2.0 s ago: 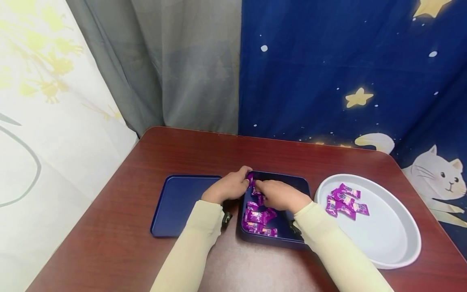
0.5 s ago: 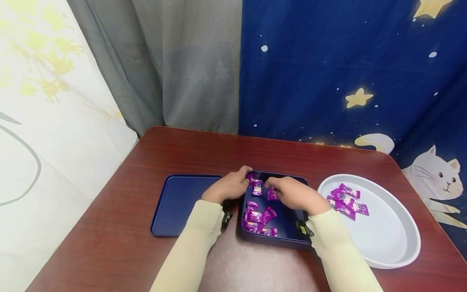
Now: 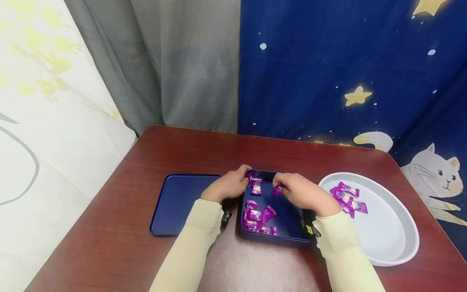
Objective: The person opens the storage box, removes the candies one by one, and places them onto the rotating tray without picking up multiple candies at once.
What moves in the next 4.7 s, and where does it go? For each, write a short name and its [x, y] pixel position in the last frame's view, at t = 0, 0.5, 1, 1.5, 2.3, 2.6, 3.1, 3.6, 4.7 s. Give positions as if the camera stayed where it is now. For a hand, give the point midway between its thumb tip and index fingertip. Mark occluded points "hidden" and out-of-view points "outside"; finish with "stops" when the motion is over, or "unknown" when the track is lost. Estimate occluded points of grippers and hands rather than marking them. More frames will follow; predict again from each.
purple wrapped candy: [278, 190] [298, 183] [316, 182] [337, 186] [339, 191] stops
right hand: [274, 189] [295, 181] [315, 179] [336, 185] [340, 191] [340, 192] [338, 187] [327, 180] [286, 178]

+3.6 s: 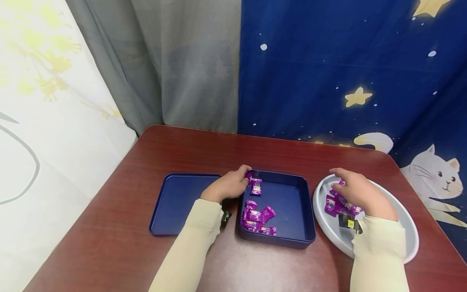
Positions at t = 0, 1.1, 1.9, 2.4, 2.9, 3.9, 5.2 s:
purple wrapped candy: [256, 187] [256, 187] [256, 187] [255, 186] [258, 189] [265, 194] [266, 197]
right hand: [327, 180] [286, 178] [254, 191] [252, 196] [254, 199] [262, 192] [263, 198]

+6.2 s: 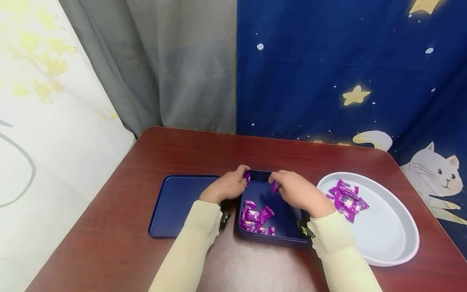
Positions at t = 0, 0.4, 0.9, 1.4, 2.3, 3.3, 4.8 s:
purple wrapped candy: [275, 187] [289, 181] [317, 178] [334, 184] [343, 190] [344, 187] hidden
right hand: [271, 186] [285, 180] [313, 177] [330, 183] [341, 191] [346, 190] [316, 175]

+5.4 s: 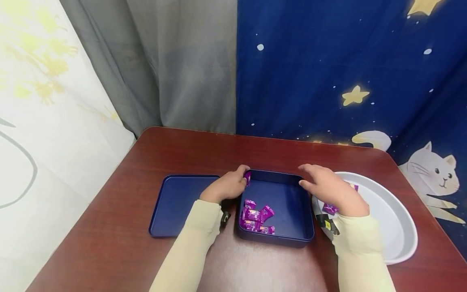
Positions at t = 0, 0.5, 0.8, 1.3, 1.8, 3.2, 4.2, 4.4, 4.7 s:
purple wrapped candy: [247, 176] [247, 176] [247, 176] [247, 176] [247, 176] [256, 194] [257, 195] stops
right hand: [295, 176] [271, 183] [260, 185] [253, 183] [248, 183] [256, 196] [252, 195] [254, 198] [256, 197]

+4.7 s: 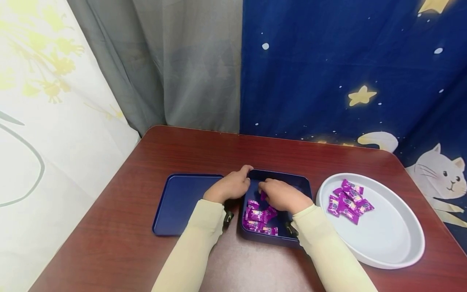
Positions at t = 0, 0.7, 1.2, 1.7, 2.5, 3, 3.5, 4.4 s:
purple wrapped candy: [263, 195] [266, 194] [267, 192] [275, 188] [303, 181] [327, 183] [346, 190] [351, 190]
right hand: [259, 197] [261, 195] [263, 192] [271, 188] [301, 181] [325, 184] [346, 191] [348, 194]

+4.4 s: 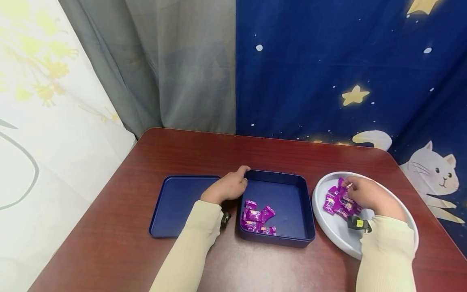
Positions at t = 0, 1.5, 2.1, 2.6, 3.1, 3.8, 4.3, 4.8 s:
right hand: [343, 192] [325, 178] [297, 178] [270, 188] [256, 204] [247, 215] stops

